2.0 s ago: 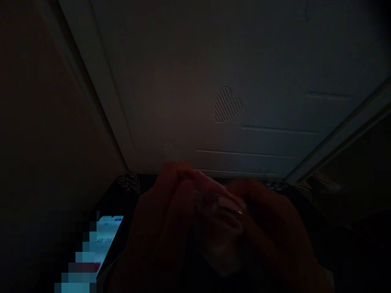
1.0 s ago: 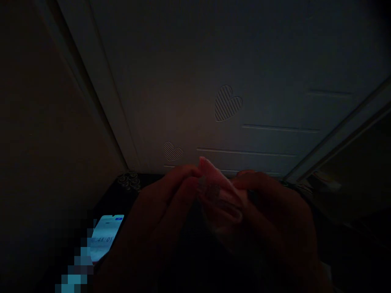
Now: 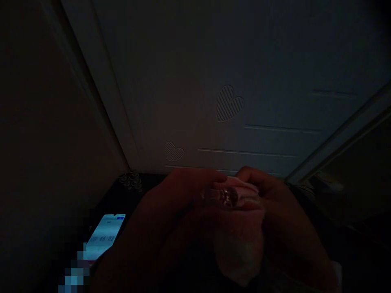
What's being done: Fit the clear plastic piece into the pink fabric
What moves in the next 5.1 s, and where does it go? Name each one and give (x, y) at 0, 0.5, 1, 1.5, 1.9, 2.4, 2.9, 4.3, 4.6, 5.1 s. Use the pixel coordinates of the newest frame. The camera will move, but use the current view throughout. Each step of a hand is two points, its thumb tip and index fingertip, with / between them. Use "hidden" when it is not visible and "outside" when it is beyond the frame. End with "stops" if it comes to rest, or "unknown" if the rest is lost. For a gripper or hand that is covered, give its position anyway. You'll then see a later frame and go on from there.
pink striped fabric sock: (238, 228) (234, 198) (234, 199) (237, 208) (234, 219) (229, 202) (231, 210) (234, 201) (233, 207) (231, 204)
left hand: (214, 208)/(227, 183) (199, 176)/(206, 172) (205, 189)/(211, 171) (206, 195)/(215, 168) (205, 202)/(218, 173) (201, 178)/(205, 171) (205, 181)/(211, 169) (207, 172)/(207, 175) (202, 174)/(205, 176) (201, 177)/(210, 172)
right hand: (228, 197)/(239, 201) (242, 199)/(232, 202) (242, 196)/(232, 199) (239, 195)/(239, 197) (239, 194)/(238, 195) (242, 196)/(232, 195) (241, 195)/(234, 195) (244, 195)/(245, 188) (243, 200)/(230, 192) (239, 195)/(222, 188)

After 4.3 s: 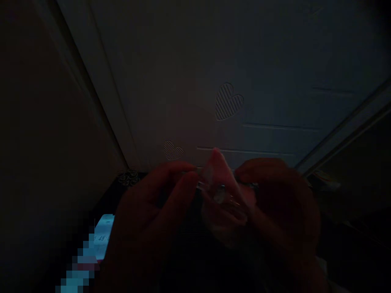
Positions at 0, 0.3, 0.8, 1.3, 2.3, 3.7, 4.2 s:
pink striped fabric sock: (226, 199) (225, 205) (223, 203) (225, 215) (221, 214) (222, 206) (224, 204)
left hand: (199, 172)/(201, 174) (195, 174)/(199, 175) (193, 177)/(203, 171) (193, 189)/(201, 167) (190, 190)/(194, 171) (195, 183)/(203, 172) (189, 173)/(194, 165)
right hand: (236, 193)/(237, 187) (235, 199)/(221, 191) (232, 194)/(215, 187) (230, 192)/(219, 188) (227, 195)/(218, 191) (230, 194)/(220, 190) (233, 194)/(220, 189)

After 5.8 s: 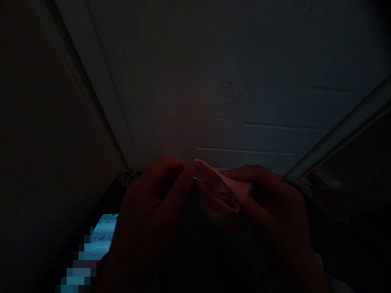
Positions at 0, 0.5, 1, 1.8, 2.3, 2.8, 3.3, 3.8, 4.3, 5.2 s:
pink striped fabric sock: (222, 194) (221, 194) (221, 195) (221, 196) (221, 195) (222, 196) (221, 204) (219, 207) (215, 208) (218, 202)
clear plastic piece: (211, 185) (210, 185) (211, 185) (211, 185) (211, 184) (212, 184) (219, 189) (223, 193) (207, 194) (210, 188)
left hand: (192, 171)/(192, 176) (191, 171)/(191, 178) (190, 172)/(190, 176) (193, 170)/(193, 177) (192, 171)/(192, 177) (194, 170)/(193, 177) (203, 178)/(198, 163) (207, 189)/(203, 166) (192, 176)/(194, 170) (192, 173)/(195, 165)

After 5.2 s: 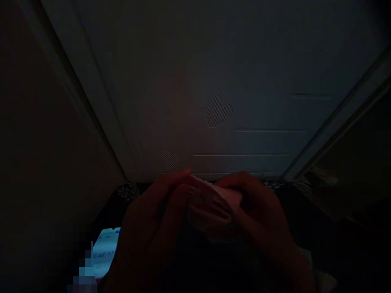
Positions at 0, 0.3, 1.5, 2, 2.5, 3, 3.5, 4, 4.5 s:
pink striped fabric sock: (213, 210) (214, 215) (214, 212) (218, 216) (219, 217) (232, 220) outside hidden hidden
clear plastic piece: (205, 198) (202, 201) (200, 191) (198, 189) (198, 187) (220, 186) (287, 261) hidden hidden
left hand: (187, 185)/(190, 177) (188, 196)/(193, 180) (185, 188)/(190, 182) (191, 192)/(187, 179) (192, 194)/(189, 178) (208, 222)/(193, 176) outside outside outside
right hand: (222, 200)/(212, 194) (220, 204)/(215, 199) (220, 201)/(212, 193) (222, 203)/(213, 192) (224, 204)/(214, 193) (246, 205)/(237, 192) outside/(304, 271) unknown

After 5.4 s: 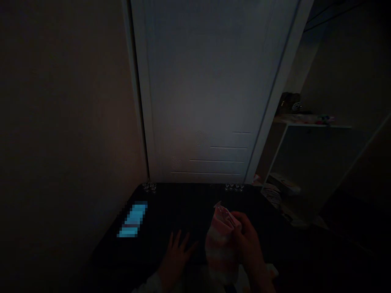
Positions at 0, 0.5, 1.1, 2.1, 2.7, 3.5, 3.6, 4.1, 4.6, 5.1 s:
pink striped fabric sock: (222, 243) (221, 243) (219, 216) (195, 175) (194, 170) (200, 171) (200, 170) (199, 168) stops
clear plastic piece: (222, 211) (222, 211) (217, 190) (191, 162) (190, 163) (194, 164) stops
left hand: (179, 255)/(199, 242) (181, 257)/(200, 243) (187, 258)/(199, 243) (185, 159)/(187, 159) (185, 160)/(187, 160) (188, 161)/(188, 159) (188, 161)/(189, 158) (189, 162)/(190, 160) stops
right hand: (230, 220)/(228, 217) (230, 221)/(227, 217) (224, 197)/(222, 193) (200, 168)/(196, 164) (199, 168)/(195, 165) (201, 166)/(199, 165) (202, 166)/(197, 164) (200, 167)/(197, 165) (200, 167)/(197, 166) (200, 165)/(196, 162)

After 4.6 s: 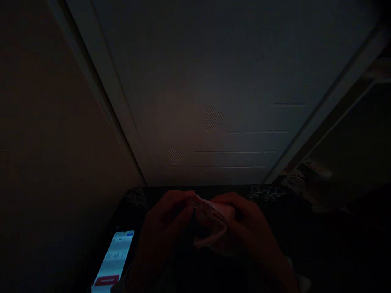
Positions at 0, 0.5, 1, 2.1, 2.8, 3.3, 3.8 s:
pink striped fabric sock: (214, 224) (214, 223) (215, 231) (217, 225) (209, 237) stops
clear plastic piece: (202, 208) (203, 211) (203, 210) (205, 206) (201, 221) stops
left hand: (191, 207)/(193, 197) (192, 213)/(195, 199) (190, 213)/(192, 200) (194, 206)/(198, 192) (194, 215)/(195, 209) (196, 215)/(197, 210) (196, 216)/(198, 211)
right hand: (216, 214)/(209, 207) (218, 214)/(208, 209) (218, 213)/(210, 211) (219, 211)/(214, 209) (210, 222)/(204, 218) (211, 222)/(206, 220) (210, 227)/(206, 224)

